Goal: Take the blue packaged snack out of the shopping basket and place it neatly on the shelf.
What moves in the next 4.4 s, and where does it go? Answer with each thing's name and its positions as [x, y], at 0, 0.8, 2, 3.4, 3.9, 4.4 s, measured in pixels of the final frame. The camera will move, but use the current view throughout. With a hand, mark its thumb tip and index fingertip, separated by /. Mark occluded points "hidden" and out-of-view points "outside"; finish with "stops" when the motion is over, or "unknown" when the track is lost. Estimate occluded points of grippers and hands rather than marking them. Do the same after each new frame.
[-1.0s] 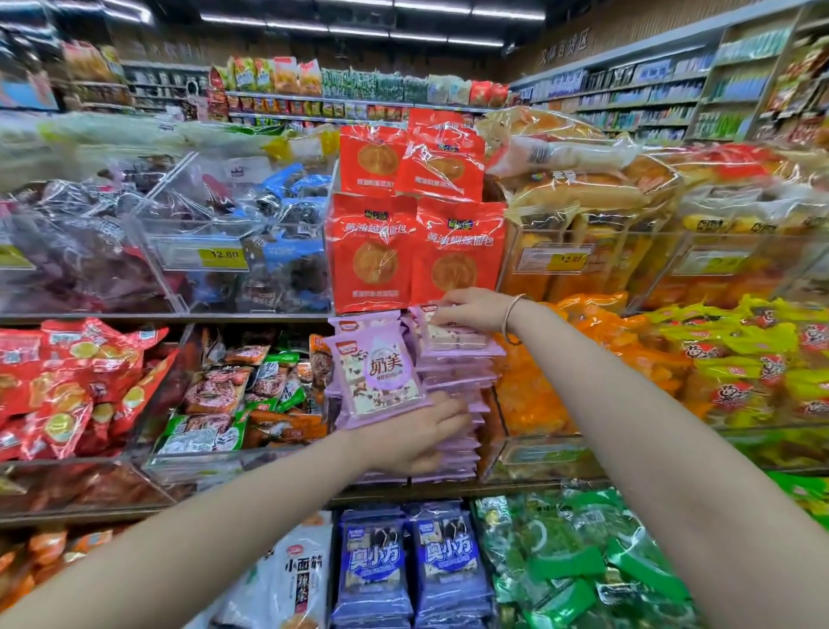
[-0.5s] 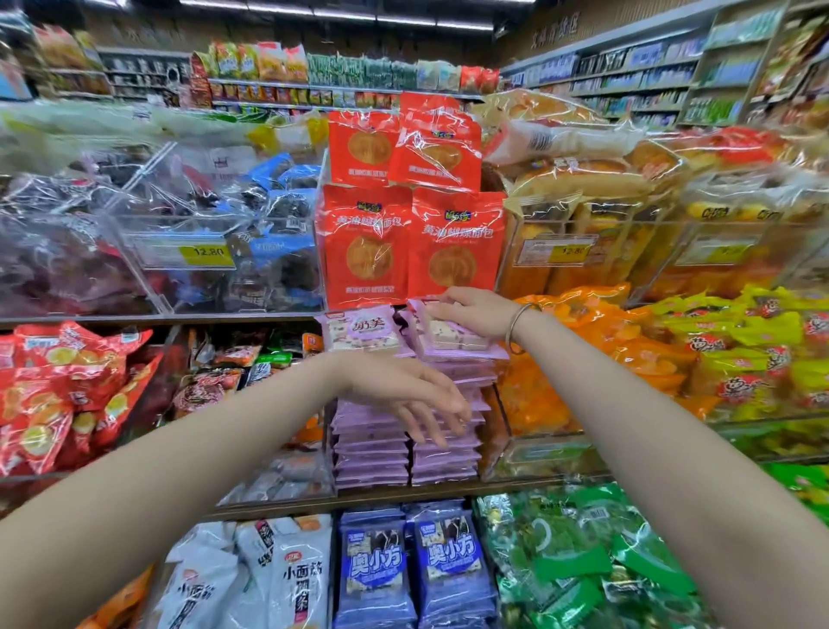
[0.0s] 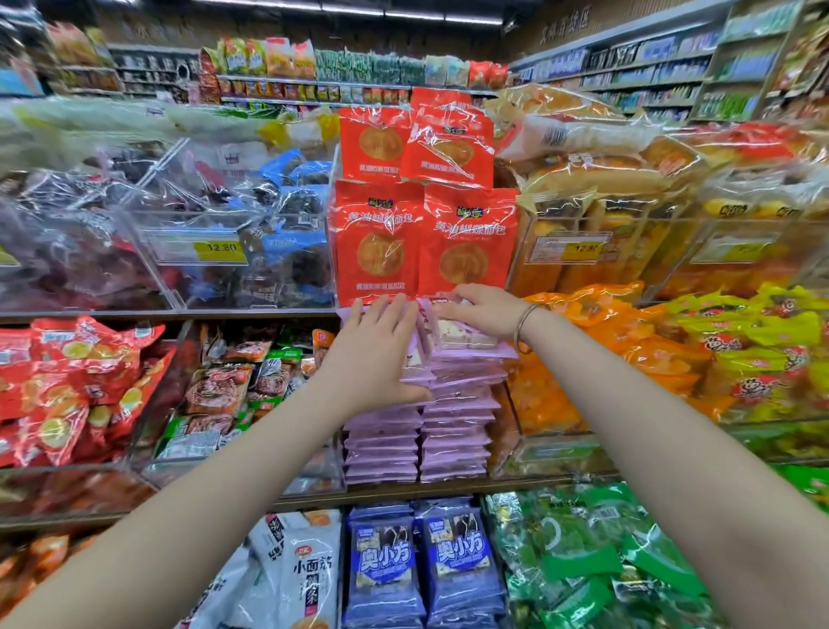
light purple snack packet: [386, 340] [385, 327] [389, 319] [391, 339] [390, 311] [387, 316]
light purple snack packet: [461, 331] [467, 332] [455, 320] [464, 340] [460, 313] [461, 326]
left hand: [436, 391]/[416, 297] [472, 442]/[477, 405] [406, 384]/[394, 294] [401, 378]/[406, 321] [415, 340]/[404, 292] [417, 353]/[407, 293]
right hand: [429, 303]/[445, 299] [427, 308]/[446, 311] [449, 381]/[447, 300] [463, 383]/[458, 331] [453, 351]/[448, 297] [450, 366]/[441, 299]

